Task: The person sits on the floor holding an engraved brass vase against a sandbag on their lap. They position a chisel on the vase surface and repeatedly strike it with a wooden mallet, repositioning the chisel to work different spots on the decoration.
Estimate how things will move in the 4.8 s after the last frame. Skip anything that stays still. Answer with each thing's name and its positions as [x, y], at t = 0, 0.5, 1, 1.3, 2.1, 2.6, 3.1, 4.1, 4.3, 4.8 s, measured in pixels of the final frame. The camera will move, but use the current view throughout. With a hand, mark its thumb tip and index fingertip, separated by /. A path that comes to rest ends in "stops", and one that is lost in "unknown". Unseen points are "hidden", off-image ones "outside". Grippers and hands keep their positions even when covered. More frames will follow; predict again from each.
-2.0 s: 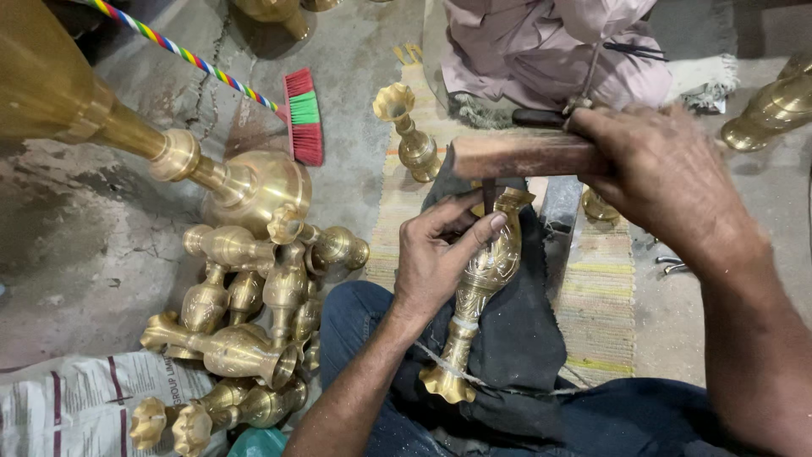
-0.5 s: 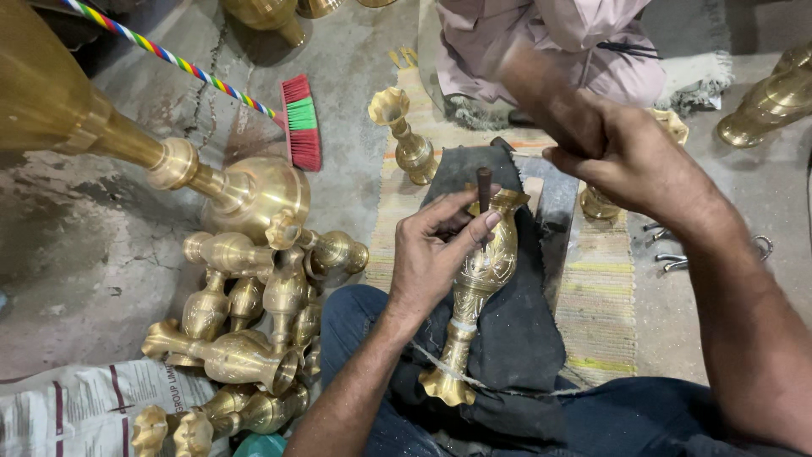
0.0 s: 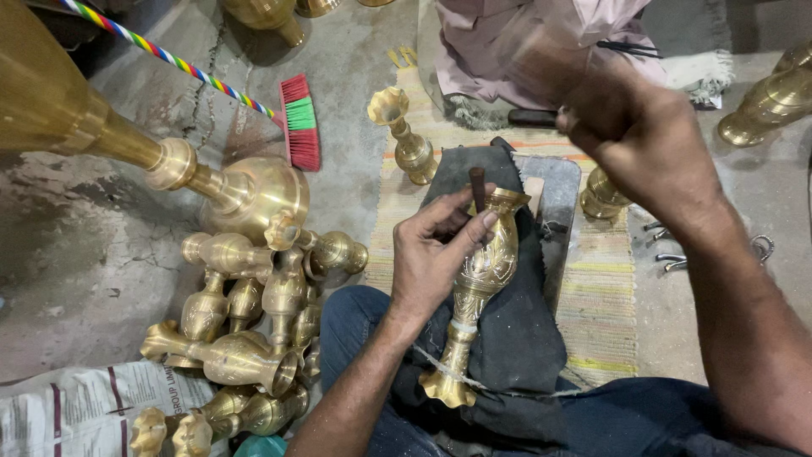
small dark metal chisel: [480, 197] [483, 195] [470, 192] [479, 193] [399, 258] [424, 245] [464, 215] [491, 200] stops
wooden block mallet: [571, 83] [558, 132] [574, 106] [563, 123] [546, 153] [549, 155] [547, 163] [615, 136] [630, 132] [631, 127]
left hand: [491, 222]/[488, 189] [491, 220]/[484, 189] [482, 217]/[478, 186] [486, 217]/[480, 189] [407, 261]/[403, 242] [438, 255]/[432, 229] [479, 229]/[469, 193] [501, 216]/[483, 185] stops
right hand: [572, 131]/[580, 94] [571, 165]/[567, 123] [577, 142]/[576, 107] [581, 161]/[584, 136] [539, 204]/[537, 171] [532, 201]/[539, 193] [525, 199]/[534, 198] [615, 147]/[630, 112] [622, 141]/[643, 105] [627, 157]/[646, 99]

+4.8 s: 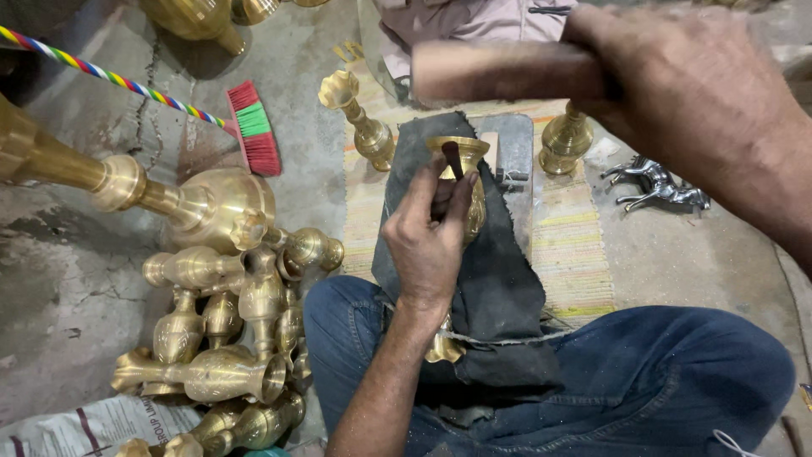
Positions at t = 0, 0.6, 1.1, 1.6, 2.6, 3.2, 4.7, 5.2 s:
engraved brass vase: [453, 239] [453, 239] [453, 239] [453, 239] [453, 239] [453, 239] [454, 238] [478, 237]
small dark metal chisel: [455, 166] [458, 170] [459, 170] [460, 171] [460, 169] [459, 168] [383, 213] [468, 164]
wooden block mallet: [571, 71] [576, 96] [577, 101] [581, 106] [591, 107] [584, 107] [490, 114] [549, 78]
left hand: [467, 182]/[444, 154] [469, 182]/[449, 167] [470, 181]/[451, 172] [470, 185]/[450, 155] [468, 185]/[451, 164] [471, 186]/[454, 155] [401, 215]/[381, 186] [483, 176]/[468, 148]
right hand: [572, 101]/[580, 42] [580, 108]/[585, 70] [587, 102]/[587, 74] [581, 117]/[590, 78] [598, 106]/[600, 74] [578, 131]/[594, 89] [466, 158]/[477, 129] [542, 124]/[561, 85]

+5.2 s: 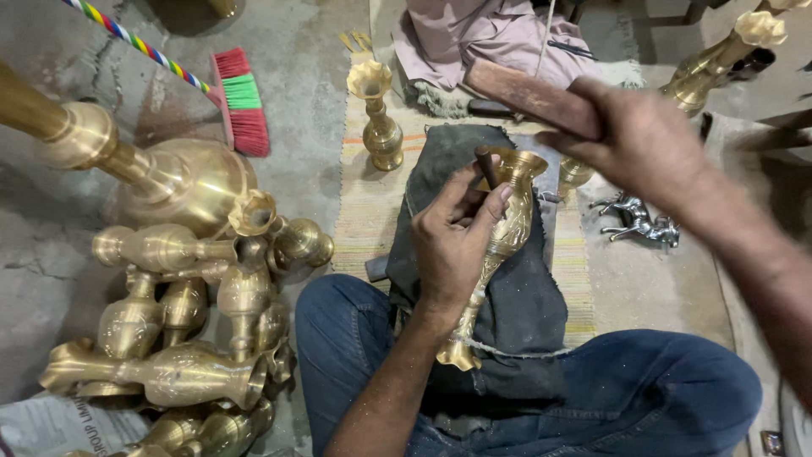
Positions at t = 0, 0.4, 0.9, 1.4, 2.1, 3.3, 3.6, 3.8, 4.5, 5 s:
wooden block mallet: [565, 109] [591, 85] [602, 96] [609, 82] [612, 115] [608, 94] [631, 74] [643, 72] [644, 74] [643, 66]
right hand: [553, 151]/[572, 117] [588, 113]/[591, 54] [611, 116]/[616, 69] [612, 122]/[608, 63] [610, 117]/[621, 88] [610, 131]/[623, 93] [613, 130]/[623, 107] [611, 127]/[647, 112] [624, 133]/[648, 122] [635, 119]/[660, 112]

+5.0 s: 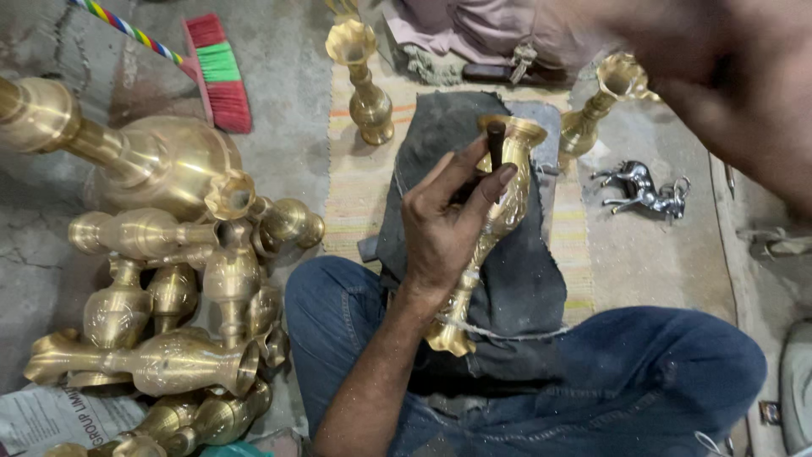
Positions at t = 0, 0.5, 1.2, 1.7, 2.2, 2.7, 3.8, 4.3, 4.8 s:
small dark metal chisel: [496, 150] [498, 154] [495, 157] [498, 154] [470, 133] [513, 156] [515, 164] [515, 159] [515, 169]
wooden block mallet: [653, 19] [625, 95] [702, 29] [623, 94] [639, 73] [639, 100] [630, 112] [634, 114] [622, 123]
left hand: [510, 174]/[493, 132] [511, 177]/[497, 129] [507, 183]/[492, 140] [510, 179]/[496, 137] [484, 161]/[478, 115] [521, 186]/[509, 142] [525, 192]/[515, 145] [523, 189]/[512, 143] [522, 193]/[510, 155]
right hand: [643, 82]/[671, 72] [647, 97]/[647, 75] [662, 63]/[677, 44] [625, 111]/[638, 63] [637, 116]/[666, 67] [631, 125]/[668, 85] [645, 126]/[664, 81] [643, 125]/[657, 71] [634, 127]/[660, 86]

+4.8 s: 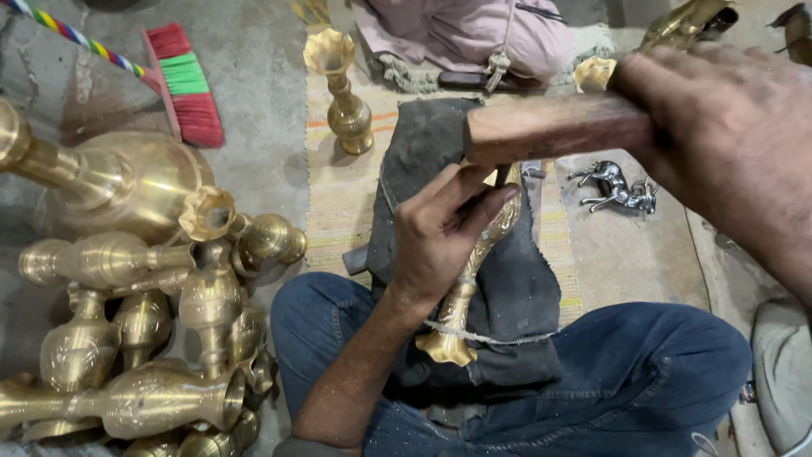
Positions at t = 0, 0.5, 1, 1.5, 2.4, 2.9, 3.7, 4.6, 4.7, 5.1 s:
engraved brass vase: [481, 239] [481, 239] [481, 239] [481, 239] [481, 239] [481, 239] [481, 239] [457, 232] [455, 232] [448, 236]
small dark metal chisel: [502, 173] [499, 171] [498, 166] [501, 168] [504, 171] [506, 171] [507, 173] [415, 157] [441, 162] [475, 165]
wooden block mallet: [603, 124] [603, 123] [614, 103] [618, 88] [620, 126] [616, 125] [617, 134] [503, 144] [503, 146] [490, 151]
left hand: [510, 196]/[497, 159] [507, 196]/[495, 156] [505, 199]/[494, 155] [507, 201]/[497, 161] [509, 200]/[498, 155] [512, 199]/[504, 156] [508, 202]/[505, 157] [431, 172]/[419, 131] [455, 183]/[449, 140] [470, 194]/[468, 149]
right hand: [614, 128]/[637, 88] [607, 122]/[640, 100] [616, 129]/[639, 76] [611, 131]/[633, 103] [616, 135]/[646, 101] [616, 139]/[634, 88] [610, 154]/[641, 108] [486, 211]/[502, 124] [485, 211]/[494, 115] [477, 209]/[475, 145]

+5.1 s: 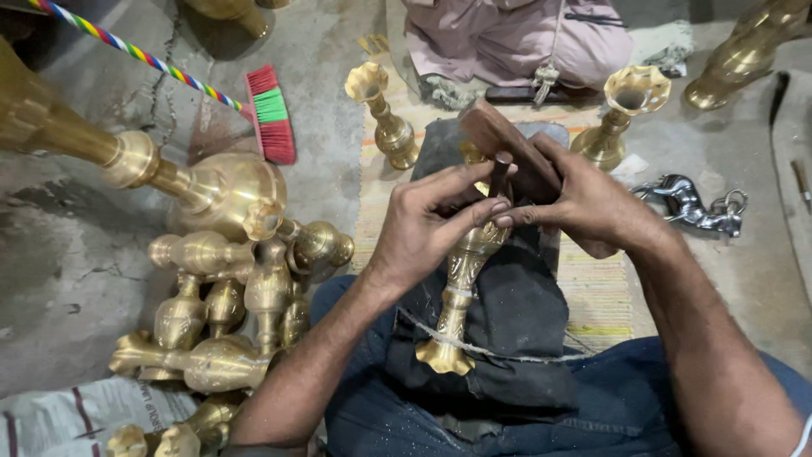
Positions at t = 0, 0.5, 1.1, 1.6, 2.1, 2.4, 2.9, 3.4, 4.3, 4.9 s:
small dark metal chisel: [497, 180] [508, 181] [521, 192] [515, 195] [518, 190] [521, 188] [522, 185] [518, 188] [524, 185] [527, 183]
wooden block mallet: [528, 165] [535, 171] [605, 133] [609, 162] [597, 156] [615, 132] [626, 143] [601, 157] [636, 117] [615, 132]
left hand: [492, 208]/[492, 165] [500, 210]/[507, 169] [518, 224]/[527, 178] [514, 221]/[516, 189] [516, 220]/[525, 178] [511, 222]/[519, 177] [512, 221]/[518, 178] [511, 219]/[516, 184] [508, 217]/[520, 173] [511, 218]/[523, 174]
right hand: [509, 223]/[515, 159] [515, 221]/[530, 168] [602, 138]/[627, 104] [626, 172]/[629, 125] [606, 169]/[612, 128] [611, 166]/[627, 135] [595, 167]/[604, 122] [621, 174]/[625, 133] [593, 143]/[625, 119] [588, 149]/[624, 120]

